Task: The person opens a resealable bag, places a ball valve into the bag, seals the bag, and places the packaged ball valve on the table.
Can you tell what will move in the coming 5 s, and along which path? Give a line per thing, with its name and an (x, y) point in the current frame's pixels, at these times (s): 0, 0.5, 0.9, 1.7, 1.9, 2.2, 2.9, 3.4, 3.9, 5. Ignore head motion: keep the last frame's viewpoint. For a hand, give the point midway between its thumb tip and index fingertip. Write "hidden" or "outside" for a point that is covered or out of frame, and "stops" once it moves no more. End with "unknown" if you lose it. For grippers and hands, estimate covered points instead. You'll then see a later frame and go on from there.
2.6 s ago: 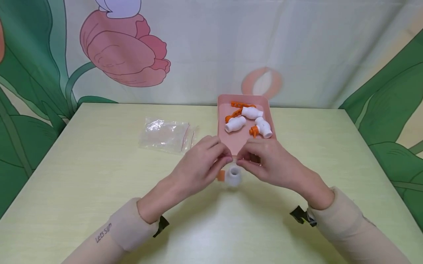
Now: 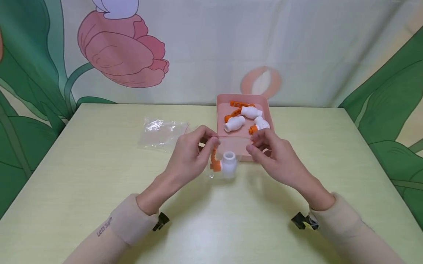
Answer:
ball valve packaged in clear bag: (226, 161) (229, 150) (230, 151) (236, 150) (238, 149) (242, 147) (275, 136) (302, 133) (312, 136) (311, 141)
left hand: (213, 139) (209, 132) (209, 132) (216, 134) (217, 133) (218, 133) (211, 151) (206, 159) (202, 151) (188, 144)
right hand: (240, 143) (226, 152) (222, 155) (227, 152) (229, 150) (233, 150) (264, 138) (287, 135) (297, 140) (299, 146)

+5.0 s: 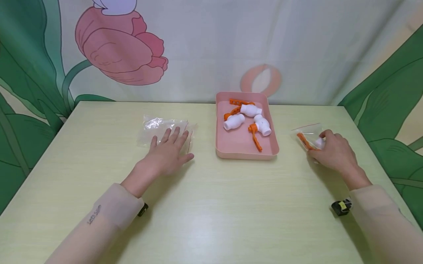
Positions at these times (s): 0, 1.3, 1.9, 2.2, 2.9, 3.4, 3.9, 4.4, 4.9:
ball valve packaged in clear bag: (311, 139) (307, 139) (317, 147) stops
clear resealable bag: (163, 131) (164, 130) (170, 129) (181, 130) (207, 138) (212, 145) (216, 150) stops
left hand: (188, 142) (183, 138) (191, 141) (198, 144) (217, 155) (228, 157) (225, 153) (224, 151) (221, 150)
right hand: (299, 144) (290, 140) (261, 143) (246, 148) (222, 149) (229, 146) (230, 146) (228, 148) (233, 146)

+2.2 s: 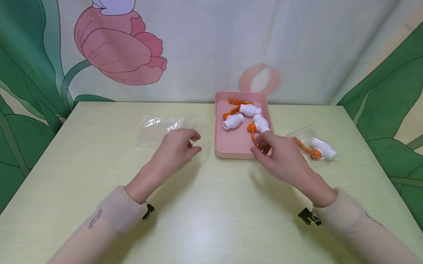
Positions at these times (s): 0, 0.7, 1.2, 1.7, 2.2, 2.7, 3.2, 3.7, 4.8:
clear resealable bag: (180, 130) (205, 137) (211, 145) (215, 150) (216, 150) (216, 151) (218, 151) (219, 150) (226, 144)
left hand: (197, 143) (216, 154) (227, 157) (224, 152) (223, 150) (220, 150) (220, 151) (221, 149) (210, 146)
right hand: (245, 147) (221, 149) (228, 145) (229, 145) (227, 148) (232, 145) (225, 150) (222, 146) (231, 141)

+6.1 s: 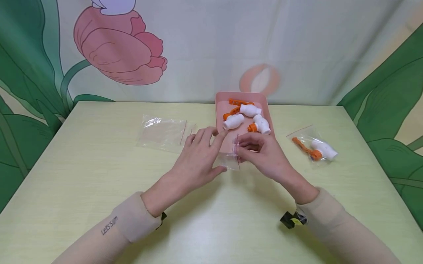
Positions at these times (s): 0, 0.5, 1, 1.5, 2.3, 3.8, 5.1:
clear resealable bag: (222, 151) (219, 155) (218, 156) stops
white ball valve with orange handle: (260, 125) (260, 125) (260, 125) (255, 126) (250, 126) (249, 123) (244, 137)
left hand: (221, 149) (216, 153) (215, 154) (214, 154) stops
right hand: (228, 146) (246, 131) (252, 128) (248, 129) (243, 127) (245, 120) (243, 133)

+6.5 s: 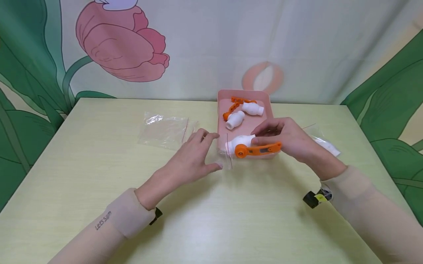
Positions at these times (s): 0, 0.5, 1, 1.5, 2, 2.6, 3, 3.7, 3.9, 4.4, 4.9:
clear resealable bag: (216, 154) (218, 162) (219, 166) (218, 164) (218, 161) (219, 161) (219, 159) (214, 156) (214, 154) (215, 155) (214, 152)
white ball valve with orange handle: (243, 146) (240, 151) (239, 155) (235, 155) (233, 154) (235, 155) (234, 154) (227, 150) stops
left hand: (214, 149) (220, 155) (222, 159) (227, 159) (227, 156) (228, 157) (228, 156) (222, 152) (221, 151) (222, 153) (222, 149)
right hand: (244, 138) (241, 142) (240, 145) (236, 146) (233, 146) (235, 145) (234, 145) (241, 145) (241, 153) stops

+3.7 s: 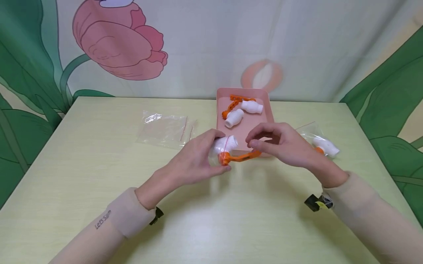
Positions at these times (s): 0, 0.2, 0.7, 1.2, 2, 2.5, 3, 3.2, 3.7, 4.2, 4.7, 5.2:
clear resealable bag: (213, 154) (213, 153) (214, 154) (214, 150) (216, 150) (215, 151) (218, 153) (220, 154) (221, 157) (214, 161) (220, 162) (222, 166)
white ball valve with orange handle: (226, 148) (225, 147) (226, 149) (226, 146) (222, 148) (219, 150) (221, 153) (222, 156) (222, 157) (220, 158) (221, 162) (223, 167)
left hand: (221, 150) (220, 149) (221, 151) (221, 148) (220, 148) (220, 148) (224, 151) (226, 152) (228, 156) (220, 156) (226, 155) (232, 155)
right hand: (240, 143) (241, 151) (240, 153) (242, 150) (238, 151) (235, 151) (231, 153) (229, 153) (231, 153) (234, 153) (230, 153) (225, 151)

